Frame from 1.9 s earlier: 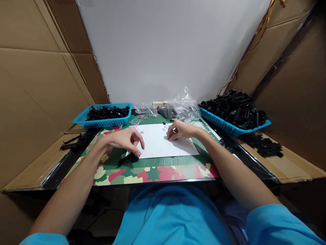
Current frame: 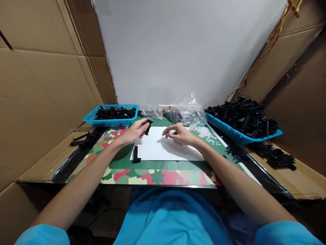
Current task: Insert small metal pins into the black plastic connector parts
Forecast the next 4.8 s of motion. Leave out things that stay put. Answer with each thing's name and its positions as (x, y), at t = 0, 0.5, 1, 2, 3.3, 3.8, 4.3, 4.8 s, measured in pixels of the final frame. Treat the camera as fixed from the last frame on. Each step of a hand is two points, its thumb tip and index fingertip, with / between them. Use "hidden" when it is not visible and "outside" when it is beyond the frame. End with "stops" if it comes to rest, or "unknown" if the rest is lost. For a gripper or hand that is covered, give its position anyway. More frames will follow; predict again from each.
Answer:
black plastic connector part: (148, 127) (151, 128) (153, 133) (154, 130) (161, 128) (160, 123) stops
left hand: (153, 124)/(147, 128) (154, 129)/(152, 127) (162, 134)/(160, 135) (161, 130)/(159, 133) (158, 129)/(167, 125) (158, 127)/(162, 118) (158, 128)/(162, 119) (158, 126)/(163, 121)
right hand: (167, 134)/(164, 137) (164, 131)/(162, 132) (161, 132)/(158, 127) (161, 130)/(160, 131) (164, 130)/(164, 132) (163, 132)/(161, 134) (163, 131)/(161, 134) (162, 132)/(159, 130)

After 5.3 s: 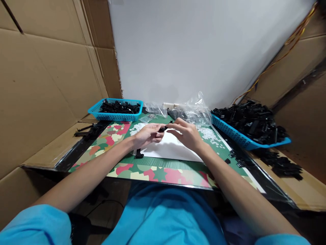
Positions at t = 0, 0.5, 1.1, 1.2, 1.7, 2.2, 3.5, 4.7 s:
black plastic connector part: (162, 129) (164, 132) (163, 137) (164, 137) (162, 137) (161, 136) (147, 118) (159, 131)
left hand: (164, 125)/(169, 129) (165, 133)/(165, 128) (160, 139)/(160, 139) (161, 139)/(161, 139) (162, 139)/(159, 142) (161, 139)/(161, 142) (153, 120)/(151, 120) (157, 133)/(160, 130)
right hand: (170, 129)/(167, 127) (171, 133)/(168, 135) (166, 130)/(162, 133) (165, 127)/(161, 130) (161, 125)/(161, 129) (160, 127)/(161, 132) (169, 115)/(167, 122) (175, 133)/(175, 133)

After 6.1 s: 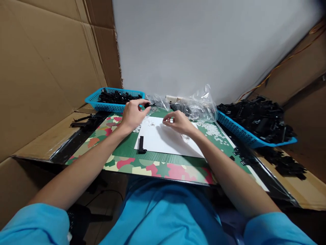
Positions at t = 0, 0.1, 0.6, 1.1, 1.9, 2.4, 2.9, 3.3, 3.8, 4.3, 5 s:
black plastic connector part: (149, 105) (150, 107) (148, 110) (149, 110) (150, 112) (156, 120) (157, 123) stops
left hand: (151, 107)/(151, 103) (152, 109)/(152, 104) (151, 111)/(152, 106) (152, 112)/(153, 108) (154, 116)/(156, 111) (157, 122)/(159, 119) (158, 125)/(160, 123) stops
right hand: (165, 122)/(164, 123) (160, 123)/(159, 123) (157, 124)/(157, 125) (160, 122)/(157, 124) (160, 118)/(159, 120) (165, 117)/(164, 120) (166, 121)/(165, 121) (165, 122)/(165, 122) (164, 121)/(164, 122) (164, 121)/(164, 123) (167, 117)/(168, 122)

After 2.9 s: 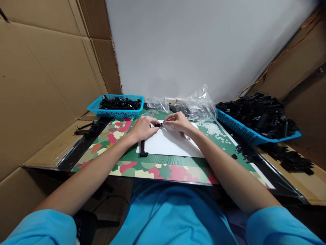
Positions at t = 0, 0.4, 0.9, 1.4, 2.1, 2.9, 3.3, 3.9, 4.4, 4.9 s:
right hand: (166, 123)/(165, 123) (165, 124)/(165, 124) (165, 124)/(164, 124) (164, 123)/(164, 125) (167, 119)/(168, 124) (167, 112)/(168, 120) (168, 110)/(168, 119) (167, 111)/(167, 119) (166, 112)/(167, 119) (169, 110)/(165, 115)

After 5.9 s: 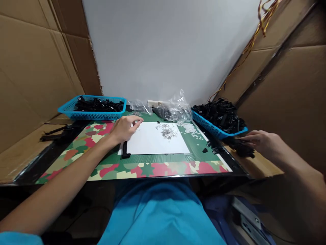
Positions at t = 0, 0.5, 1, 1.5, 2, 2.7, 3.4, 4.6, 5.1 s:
black plastic connector part: (125, 150) (125, 150) (120, 153) (148, 128) (147, 126) (145, 122) (144, 123) (140, 128) (143, 130)
left hand: (139, 122)/(142, 121) (129, 112)/(131, 114) (126, 117)/(129, 117) (147, 131)/(149, 121) (143, 121)/(143, 124) (143, 124)/(142, 123) (142, 126)/(142, 124) (144, 125)/(145, 124) (145, 119)/(145, 127)

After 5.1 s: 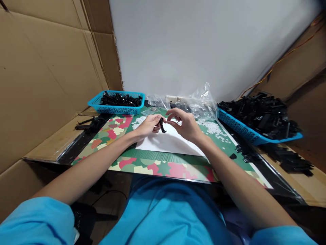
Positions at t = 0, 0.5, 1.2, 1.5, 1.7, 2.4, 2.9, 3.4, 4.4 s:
left hand: (165, 114)/(164, 122) (166, 116)/(164, 120) (167, 118)/(163, 121) (167, 117)/(164, 121) (166, 117)/(165, 120) (168, 120)/(167, 121) stops
right hand: (168, 120)/(166, 116) (169, 121)/(166, 118) (168, 121)/(165, 122) (168, 121)/(165, 125) (168, 121)/(166, 123) (169, 120)/(168, 122) (169, 119)/(167, 120) stops

